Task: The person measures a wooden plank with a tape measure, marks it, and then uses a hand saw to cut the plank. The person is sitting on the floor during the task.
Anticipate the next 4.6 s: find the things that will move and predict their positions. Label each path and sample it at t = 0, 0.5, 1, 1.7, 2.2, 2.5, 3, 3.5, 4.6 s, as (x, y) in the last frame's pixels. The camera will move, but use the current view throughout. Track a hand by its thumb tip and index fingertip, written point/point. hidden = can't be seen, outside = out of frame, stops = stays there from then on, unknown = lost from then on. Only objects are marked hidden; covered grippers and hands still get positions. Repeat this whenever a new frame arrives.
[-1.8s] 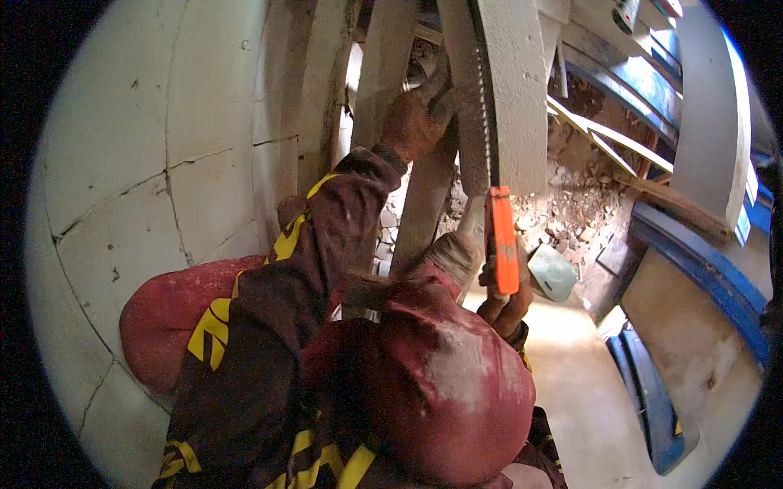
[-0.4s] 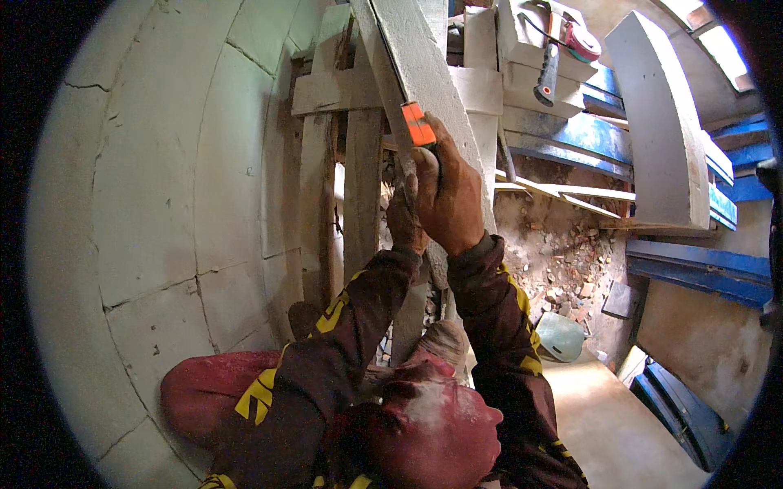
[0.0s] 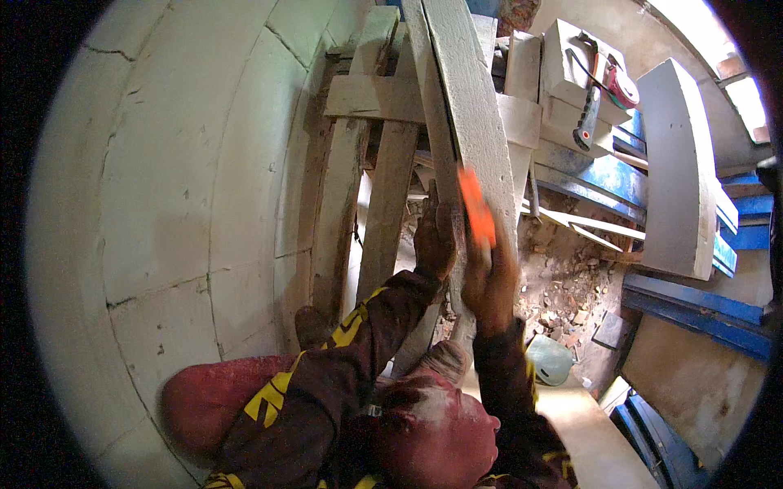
hand saw with orange handle: (466, 177) (460, 178) (458, 128) (468, 134) (484, 95) (481, 99) (482, 70) (481, 74) (484, 112)
long grey-white block with a lengthwise cut: (462, 110) (468, 105) (462, 98) (472, 99) (484, 74) (487, 80) (477, 100) (478, 96) (482, 115)
left hand: (446, 212)/(440, 195) (452, 212)/(448, 199) (457, 165)/(451, 152) (461, 161)/(455, 149) (466, 122)/(466, 121) (464, 185)/(460, 171) (458, 190)/(455, 188) (463, 187)/(460, 183) (461, 188)/(455, 177)
right hand: (477, 234)/(492, 195) (478, 223)/(495, 180) (468, 173)/(480, 138) (479, 176)/(489, 146) (495, 122)/(500, 99) (494, 136)/(502, 112) (493, 105)/(492, 90) (500, 101)/(497, 86) (497, 140)/(494, 119)

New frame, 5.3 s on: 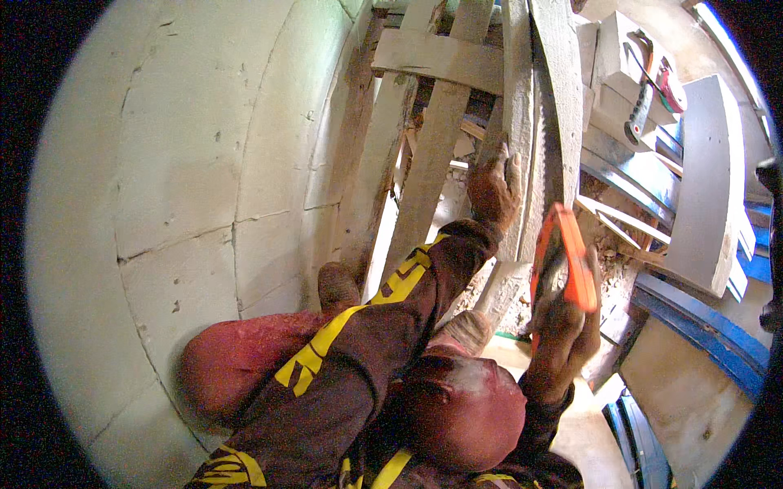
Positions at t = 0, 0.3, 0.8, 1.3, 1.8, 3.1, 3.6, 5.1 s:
hand saw with orange handle: (557, 208) (556, 84) (557, 89) (555, 102) (555, 120) (557, 167) (551, 166) (543, 171)
right hand: (590, 264)/(584, 219) (579, 128)/(563, 109) (577, 120)/(564, 110) (561, 132)/(560, 104) (567, 179)/(563, 152) (569, 220)/(565, 191) (562, 241)/(570, 208) (553, 246)/(562, 215)

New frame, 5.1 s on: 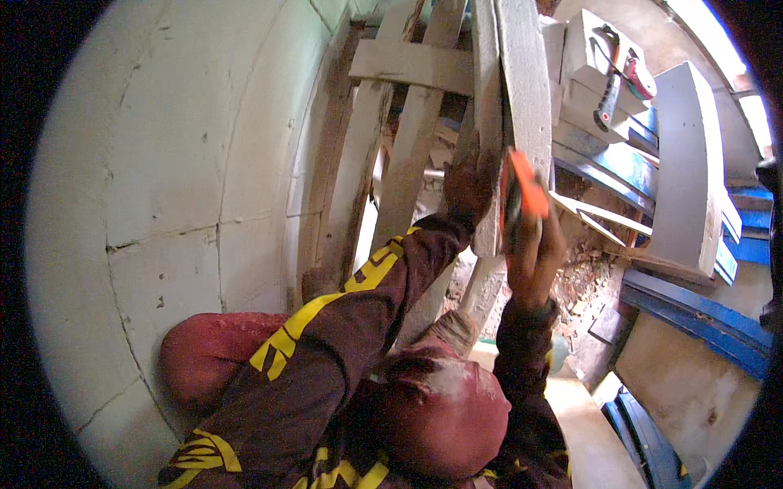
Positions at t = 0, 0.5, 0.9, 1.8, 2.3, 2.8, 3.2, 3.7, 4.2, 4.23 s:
hand saw with orange handle: (515, 161) (515, 156) (512, 252) (503, 281) (505, 280) (502, 284) (508, 238) (508, 215) (499, 300) (501, 291)
long grey-white block with a lengthwise cut: (516, 95) (516, 98) (516, 110) (518, 115) (518, 116) (519, 118) (518, 115) (516, 105) (518, 121) (518, 121)
left hand: (492, 168)/(484, 147) (492, 157)/(479, 133) (488, 161)/(480, 145) (487, 159)/(478, 145) (484, 157)/(476, 147) (485, 160)/(476, 148) (488, 159)/(480, 147) (485, 172)/(481, 158) (482, 209)/(473, 185) (483, 210)/(474, 185)
right hand: (531, 232)/(538, 203) (527, 235)/(532, 206) (508, 311)/(519, 288) (502, 345)/(513, 318) (501, 353)/(516, 324) (499, 352)/(511, 327) (511, 307)/(519, 276) (512, 285)/(517, 256) (504, 354)/(513, 326) (505, 349)/(515, 322)

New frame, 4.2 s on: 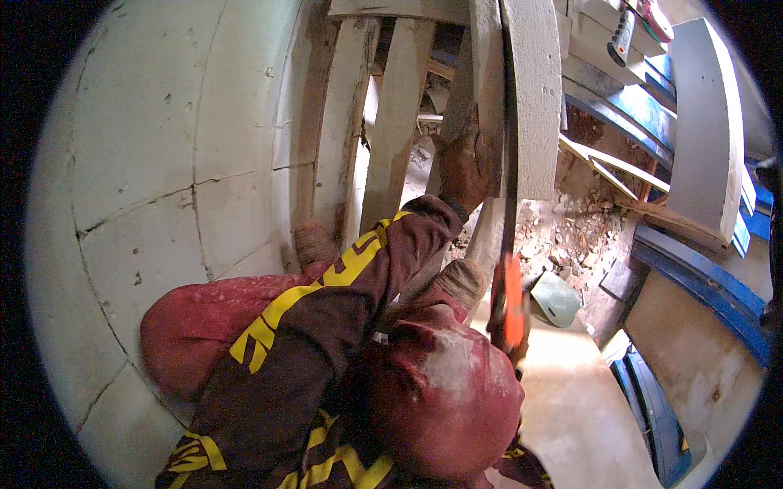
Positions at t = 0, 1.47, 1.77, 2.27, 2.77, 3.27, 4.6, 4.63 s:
hand saw with orange handle: (510, 238) (504, 256) (505, 216) (510, 171) (517, 138) (517, 159) (510, 145) (509, 157)
left hand: (488, 148)/(476, 122) (482, 144)/(479, 127) (483, 141)/(479, 134) (482, 144)/(482, 137) (488, 146)/(481, 130) stops
right hand: (515, 305)/(526, 273) (505, 305)/(511, 286) (499, 301)/(505, 278) (509, 261)/(520, 229) (527, 223)/(537, 194) (520, 242)/(531, 210) (510, 244)/(509, 227) (508, 257)/(508, 239)

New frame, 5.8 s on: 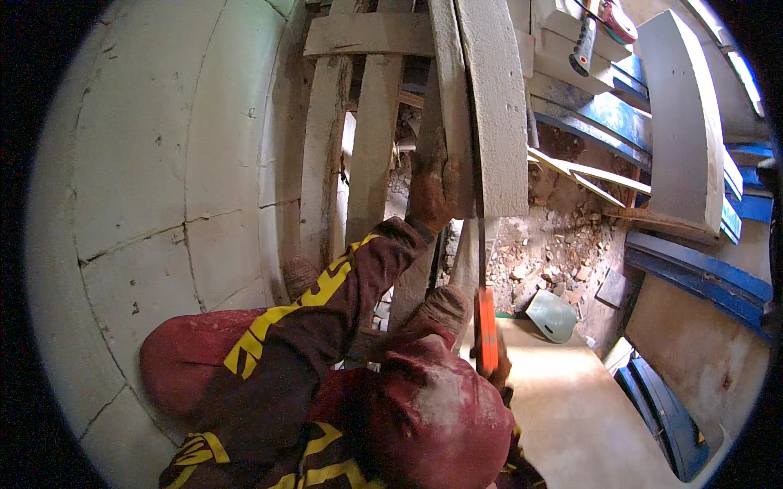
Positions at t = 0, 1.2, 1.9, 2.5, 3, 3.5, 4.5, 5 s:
hand saw with orange handle: (483, 281) (495, 223) (474, 269) (482, 306) (486, 299) (490, 279) (489, 321) (484, 303)
long grey-white block with a lengthwise cut: (483, 76) (480, 58) (478, 69) (486, 76) (485, 76) (488, 77) (473, 57) (476, 63)
left hand: (454, 165)/(449, 153) (452, 169)/(445, 146) (439, 152)/(438, 154) (453, 160)/(448, 161) (450, 164)/(443, 153) (451, 159)/(446, 153) (438, 166)/(433, 150) (439, 155)/(441, 157)
right hand: (485, 324)/(488, 304) (494, 306)/(504, 272) (473, 342)/(482, 307) (483, 368)/(492, 334) (491, 361)/(496, 328) (492, 346)/(498, 316) (482, 390)/(495, 351) (480, 371)/(493, 339)

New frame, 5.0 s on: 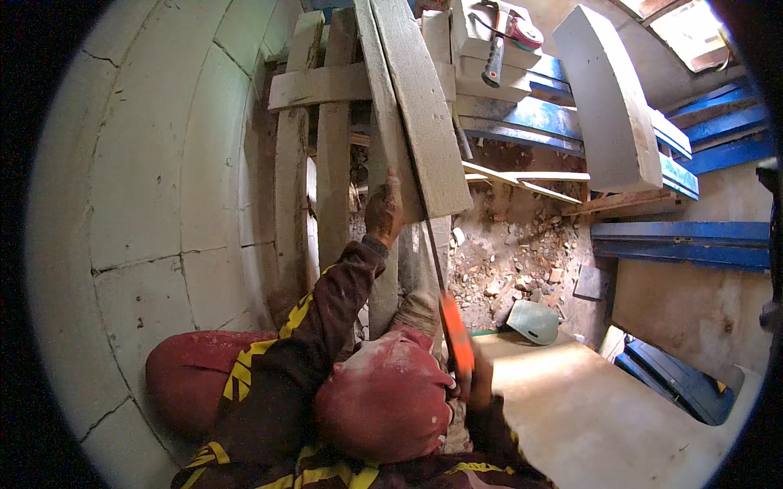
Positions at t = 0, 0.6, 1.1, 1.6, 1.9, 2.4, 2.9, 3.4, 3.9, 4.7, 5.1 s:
hand saw with orange handle: (447, 293) (436, 217) (435, 207) (438, 193) (451, 308) (450, 301) (424, 221) (437, 211) (441, 219) (450, 298) (447, 318)
left hand: (389, 181)/(393, 184) (391, 152)/(397, 177) (390, 157)/(396, 175) (400, 165)/(391, 159) (388, 156)/(397, 186) (387, 156)/(395, 178) (387, 151)/(382, 157) (384, 143)/(386, 143) (392, 141)/(399, 164) (389, 149)/(397, 187) (383, 153)/(386, 157)
right hand: (458, 355)/(463, 323) (451, 285)/(448, 259) (450, 271)/(439, 264) (455, 256)/(446, 243) (468, 365)/(462, 346) (460, 342)/(457, 329) (427, 274)/(440, 243) (440, 284)/(458, 248) (451, 295)/(456, 269) (461, 353)/(469, 325) (444, 367)/(451, 344)

